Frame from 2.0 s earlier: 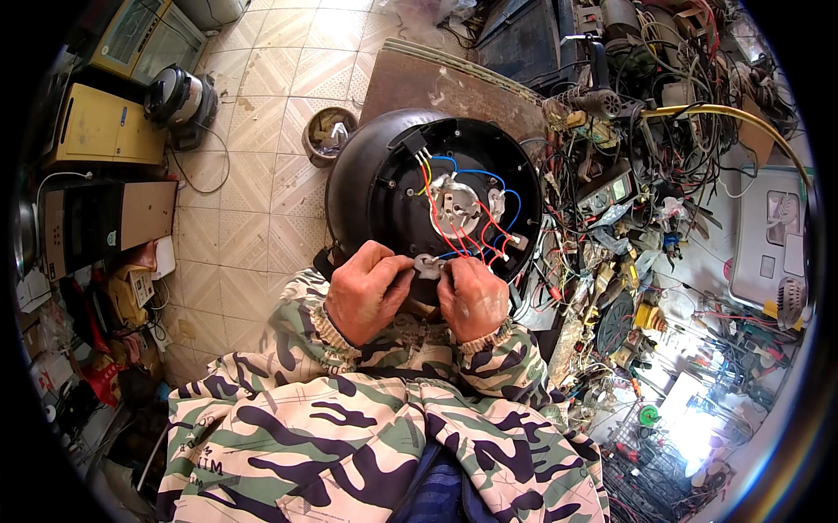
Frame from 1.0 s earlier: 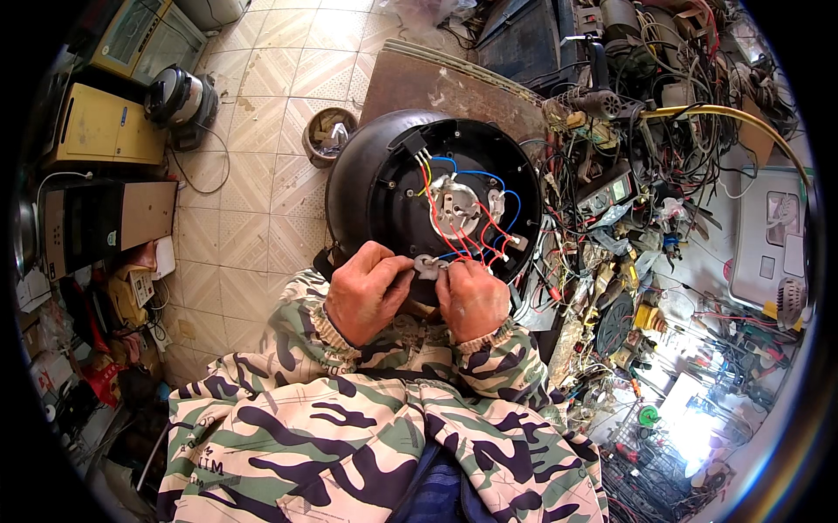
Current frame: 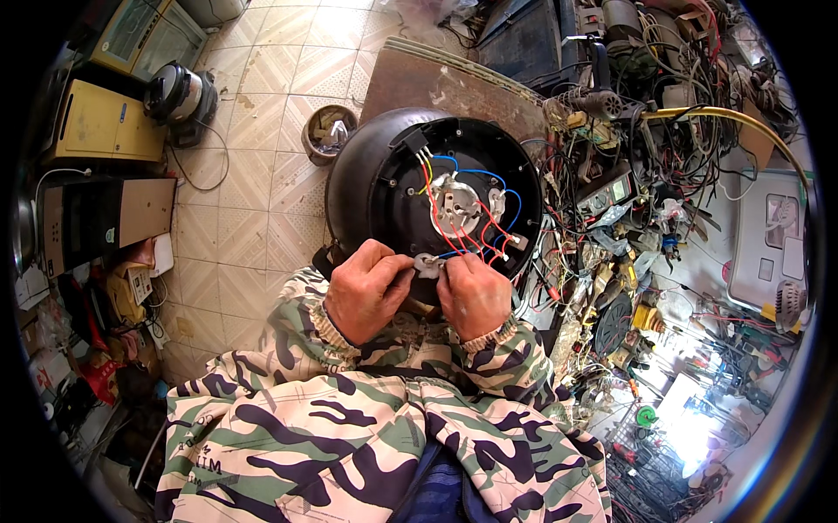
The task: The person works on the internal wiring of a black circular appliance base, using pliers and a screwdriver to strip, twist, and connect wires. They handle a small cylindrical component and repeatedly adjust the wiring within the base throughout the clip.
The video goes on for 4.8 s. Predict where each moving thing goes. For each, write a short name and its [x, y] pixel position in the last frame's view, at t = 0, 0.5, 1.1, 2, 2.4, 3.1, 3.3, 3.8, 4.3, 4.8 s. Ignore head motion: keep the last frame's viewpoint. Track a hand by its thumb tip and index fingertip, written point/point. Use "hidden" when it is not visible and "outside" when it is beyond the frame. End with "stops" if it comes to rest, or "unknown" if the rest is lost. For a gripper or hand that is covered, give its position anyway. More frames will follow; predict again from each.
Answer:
left hand: [407, 273]/[407, 258] [406, 272]/[407, 259] [385, 264]/[390, 253] [337, 279]/[347, 269] [337, 283]/[348, 271] [335, 285]/[342, 271] [344, 283]/[355, 269] [365, 282]/[369, 268] [381, 271]/[386, 260] [391, 269]/[395, 257]
right hand: [443, 273]/[452, 275] [447, 271]/[451, 271] [423, 268]/[428, 265] [529, 261]/[534, 251] [511, 250]/[513, 242] [511, 234]/[508, 230] [512, 235]/[511, 232] [515, 235]/[515, 231] [514, 233]/[512, 228] [529, 238]/[527, 226]

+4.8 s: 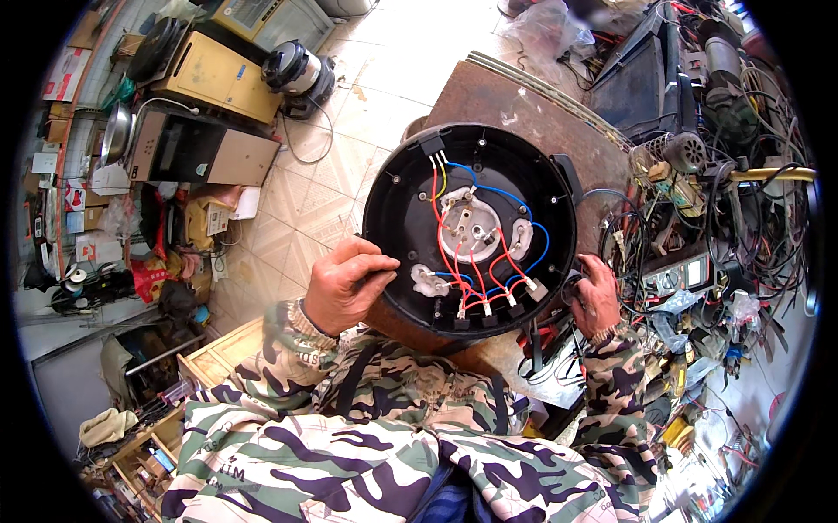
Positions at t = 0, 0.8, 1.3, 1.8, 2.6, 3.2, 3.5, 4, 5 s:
left hand: [389, 274]/[393, 262] [404, 272]/[406, 261] [407, 275]/[409, 264] [405, 275]/[408, 263] [405, 276]/[408, 263] [402, 274]/[406, 263] [399, 269]/[402, 260] [361, 263]/[369, 255] [349, 278]/[355, 270]
right hand: [576, 299]/[578, 285] [438, 287]/[437, 270] [440, 284]/[439, 271] [431, 287]/[429, 275] [435, 283]/[442, 287] [434, 276]/[440, 279] [433, 289]/[444, 299] [560, 326]/[566, 327] [550, 288]/[553, 286]

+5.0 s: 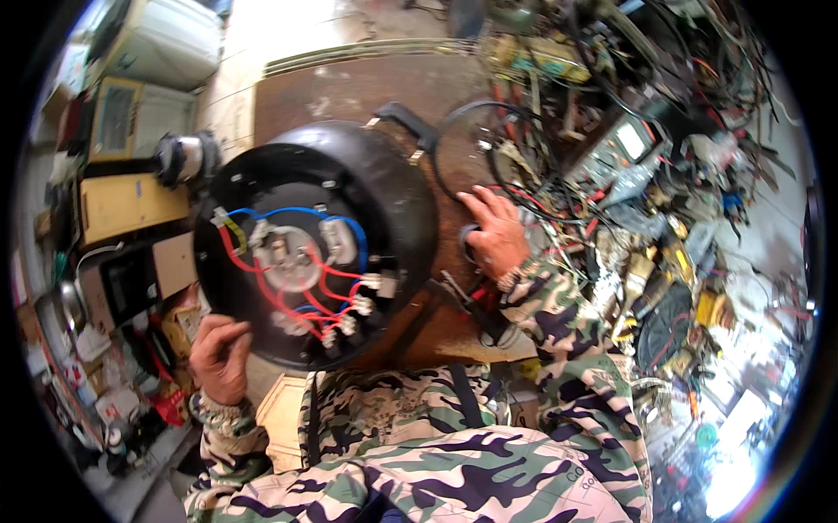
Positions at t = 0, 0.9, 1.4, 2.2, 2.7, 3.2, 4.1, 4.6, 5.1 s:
left hand: [247, 345]/[245, 338] [258, 334]/[253, 325] [254, 335]/[249, 326] [260, 334]/[254, 325] [262, 330]/[257, 321] [262, 328]/[257, 319] [273, 328]/[267, 318] [280, 332]/[275, 323] [282, 336]/[276, 327]
right hand: [466, 243]/[469, 239] [480, 243]/[480, 236] [482, 247]/[480, 240] [480, 244]/[479, 238] [483, 243]/[479, 236] [482, 239]/[479, 233] [292, 223]/[293, 213] [309, 219]/[311, 212] [308, 216]/[327, 219]

